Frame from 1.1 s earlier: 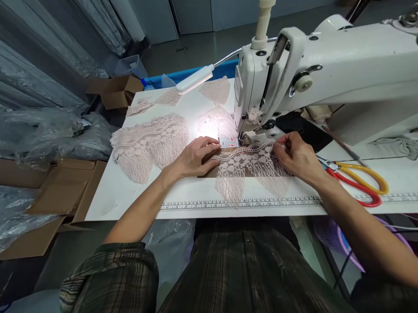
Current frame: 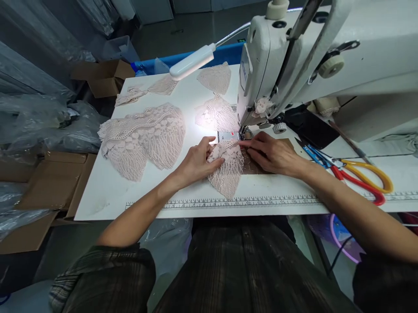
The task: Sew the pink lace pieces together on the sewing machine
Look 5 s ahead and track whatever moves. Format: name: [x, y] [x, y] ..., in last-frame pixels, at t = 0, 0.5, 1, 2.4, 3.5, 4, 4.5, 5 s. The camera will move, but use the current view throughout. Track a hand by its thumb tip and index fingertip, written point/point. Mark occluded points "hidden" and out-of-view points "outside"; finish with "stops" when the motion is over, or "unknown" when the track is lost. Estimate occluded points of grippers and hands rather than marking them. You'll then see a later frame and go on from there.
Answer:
left hand: [223, 160]/[217, 141] [219, 162]/[215, 144] [221, 165]/[215, 146] [236, 160]/[239, 150] [235, 156]/[240, 143] [235, 155]/[240, 142] [237, 155]/[241, 147] [238, 159]/[240, 150]
right hand: [249, 154]/[238, 145] [247, 156]/[236, 146] [247, 159]/[236, 151] [248, 167]/[235, 162] [250, 160]/[240, 154] [250, 160]/[240, 154] [250, 161]/[240, 154] [250, 159]/[240, 151]

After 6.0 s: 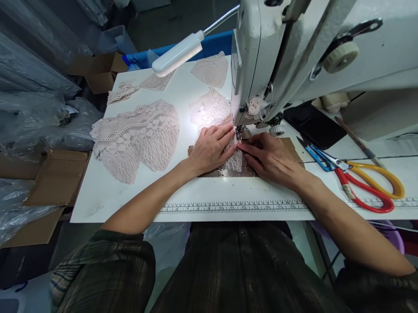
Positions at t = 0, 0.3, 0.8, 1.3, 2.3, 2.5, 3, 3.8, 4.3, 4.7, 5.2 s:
pink lace piece with two scallops: [230, 155] [225, 149] [225, 144] [224, 144] [223, 144] [224, 144] [223, 144] [220, 136] [221, 135] stops
left hand: [235, 145]/[236, 134] [228, 137]/[228, 129] [231, 164]/[226, 165] [230, 155]/[231, 154] [230, 165]/[232, 165] [231, 165]/[232, 166] [234, 168]/[234, 168] [233, 156]/[234, 157] [234, 153]/[234, 156] [230, 143]/[229, 147] [232, 152]/[237, 155]
right hand: [245, 158]/[237, 147] [247, 158]/[237, 147] [254, 153]/[244, 145] [241, 159]/[237, 155] [253, 153]/[239, 146] [252, 156]/[237, 149] [252, 158]/[236, 154] [247, 153]/[237, 144] [261, 145]/[253, 144] [259, 147]/[248, 142] [253, 154]/[238, 146]

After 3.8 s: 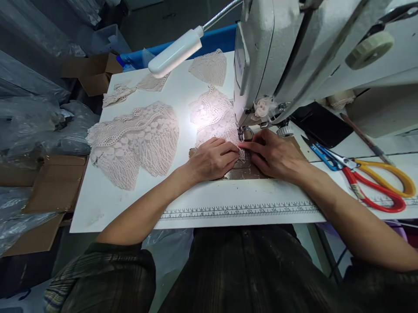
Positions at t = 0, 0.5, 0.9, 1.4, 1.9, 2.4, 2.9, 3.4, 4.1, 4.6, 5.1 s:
left hand: [237, 158]/[237, 159] [237, 155]/[238, 158] [234, 145]/[233, 149] [236, 154]/[240, 157] [235, 157]/[241, 157] [236, 157]/[239, 160] [236, 164]/[240, 163] [236, 157]/[237, 159] [235, 157]/[236, 158] [239, 164]/[235, 162] [237, 163]/[237, 157]
right hand: [250, 154]/[240, 144] [266, 145]/[257, 144] [264, 148]/[251, 143] [257, 155]/[241, 147] [256, 156]/[240, 150] [258, 154]/[242, 147] [255, 157]/[239, 153] [261, 150]/[248, 144] [256, 155]/[240, 147] [254, 159]/[240, 154] [251, 157]/[239, 149]

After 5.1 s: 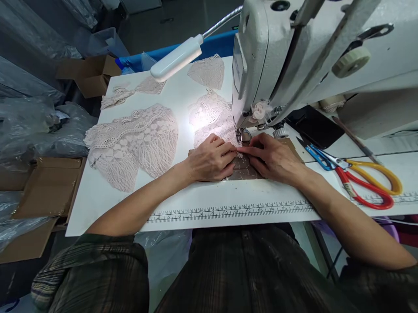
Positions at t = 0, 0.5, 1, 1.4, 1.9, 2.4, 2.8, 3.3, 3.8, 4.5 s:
left hand: [235, 163]/[235, 158] [234, 164]/[236, 152] [235, 163]/[238, 146] [234, 162]/[238, 144] stops
right hand: [249, 158]/[237, 150] [248, 156]/[237, 148] [246, 155]/[237, 146] [246, 155]/[239, 150] [254, 137]/[252, 151] [259, 131]/[253, 146] [255, 151]/[253, 147] [253, 145]/[254, 146] [259, 129]/[254, 143] [258, 129]/[254, 143]

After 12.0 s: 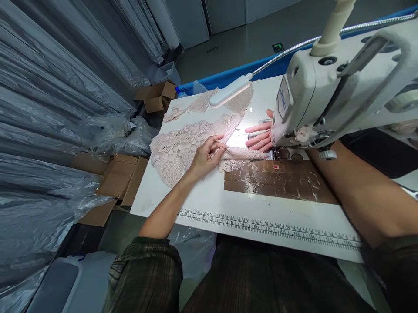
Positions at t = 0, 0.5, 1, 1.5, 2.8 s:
pink lace piece with two scallops: [240, 154] [243, 156] [242, 157] [245, 145] [231, 154]
left hand: [224, 150]/[224, 138] [227, 155]/[226, 140] [226, 153]/[227, 139] [243, 126]/[251, 120] [249, 167]/[242, 170]

